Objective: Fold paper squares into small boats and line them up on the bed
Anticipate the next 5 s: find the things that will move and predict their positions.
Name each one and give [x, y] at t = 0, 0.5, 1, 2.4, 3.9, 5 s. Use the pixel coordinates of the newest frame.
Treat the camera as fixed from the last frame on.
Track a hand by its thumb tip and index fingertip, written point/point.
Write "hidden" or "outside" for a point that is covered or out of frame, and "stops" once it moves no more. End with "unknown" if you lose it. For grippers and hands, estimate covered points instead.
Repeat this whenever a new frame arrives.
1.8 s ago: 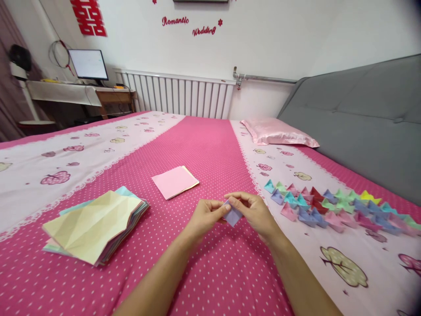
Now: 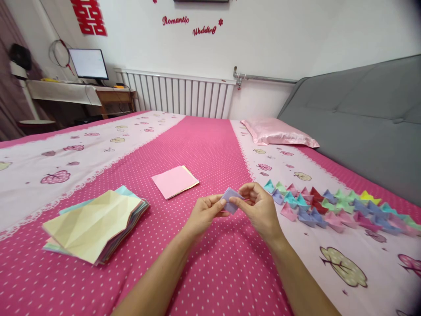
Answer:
purple paper boat: [231, 201] [229, 204] [232, 207] [222, 193] [227, 194] [228, 200]
left hand: [229, 200]/[236, 199] [233, 203]/[230, 209] [231, 202]/[233, 209] [226, 199]/[222, 201] [224, 195]/[223, 193] [230, 202]/[234, 199]
right hand: [232, 197]/[238, 192] [231, 199]/[228, 200] [231, 198]/[230, 200] [227, 200]/[231, 201] [233, 194]/[232, 197] [231, 199]/[228, 197]

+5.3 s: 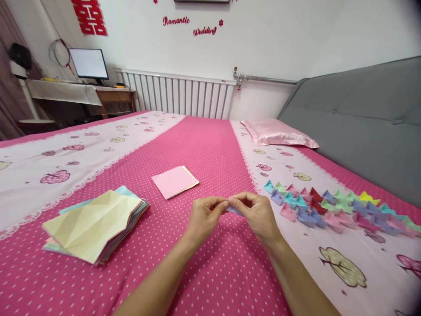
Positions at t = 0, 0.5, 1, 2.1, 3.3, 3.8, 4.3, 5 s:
purple paper boat: [232, 209] [234, 201] [232, 204] [228, 202] [229, 204] [228, 199] [225, 198] [220, 204]
left hand: [229, 202]/[235, 203] [234, 207]/[233, 192] [231, 202]/[232, 193] [225, 207]/[221, 186] [240, 210]/[234, 214] [235, 206]/[233, 206] [230, 203]/[226, 194] [220, 206]/[223, 205]
right hand: [231, 200]/[229, 201] [235, 192]/[233, 190] [232, 194]/[229, 192] [225, 207]/[222, 193] [232, 197]/[231, 199] [236, 191]/[227, 196] [231, 197]/[227, 194] [224, 204]/[222, 204]

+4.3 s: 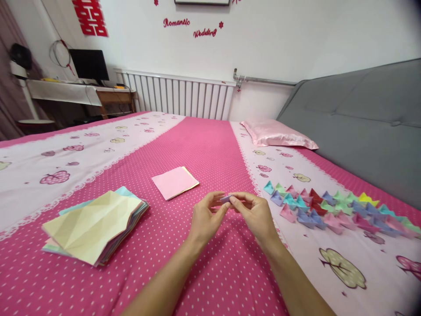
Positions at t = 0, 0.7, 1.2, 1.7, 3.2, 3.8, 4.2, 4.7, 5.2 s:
purple paper boat: [226, 199] [221, 205] [219, 210] [220, 216] [219, 217] [219, 217] [221, 218] stops
left hand: [230, 204]/[227, 195] [220, 207]/[223, 206] [217, 213]/[220, 210] [212, 210]/[216, 210] [215, 219]/[219, 219] [214, 215]/[220, 212] [214, 214]/[219, 212] [217, 217]/[220, 215] [216, 216]/[220, 216]
right hand: [232, 198]/[228, 195] [224, 205]/[222, 205] [224, 210]/[222, 213] [229, 209]/[228, 212] [226, 230]/[219, 225] [232, 228]/[218, 222] [231, 222]/[223, 223] [229, 223]/[224, 222] [226, 215]/[226, 226]

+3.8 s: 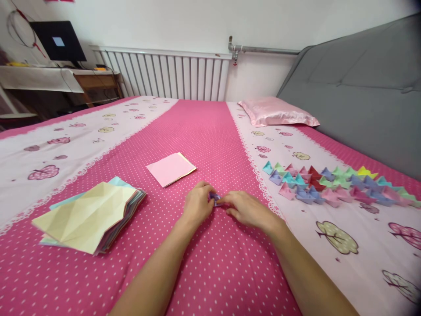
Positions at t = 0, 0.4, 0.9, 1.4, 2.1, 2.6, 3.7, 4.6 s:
left hand: [211, 199]/[217, 196] [212, 198]/[216, 196] [214, 201]/[217, 199] [213, 200]/[218, 199] [209, 200]/[213, 200] [211, 198]/[211, 197] [209, 199]/[212, 201] [198, 184]/[203, 180]
right hand: [230, 210]/[215, 206] [228, 204]/[221, 206] [227, 205]/[222, 205] [223, 198]/[224, 208] unknown

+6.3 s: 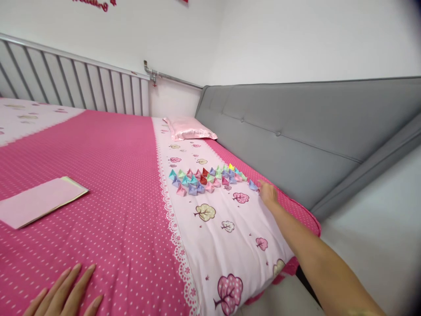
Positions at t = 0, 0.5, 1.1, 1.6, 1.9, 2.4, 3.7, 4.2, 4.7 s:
right hand: [261, 188]/[261, 182] [248, 225]/[257, 214] [226, 262]/[233, 248] [226, 262]/[233, 249] [227, 264]/[234, 251] [227, 269]/[233, 254] stops

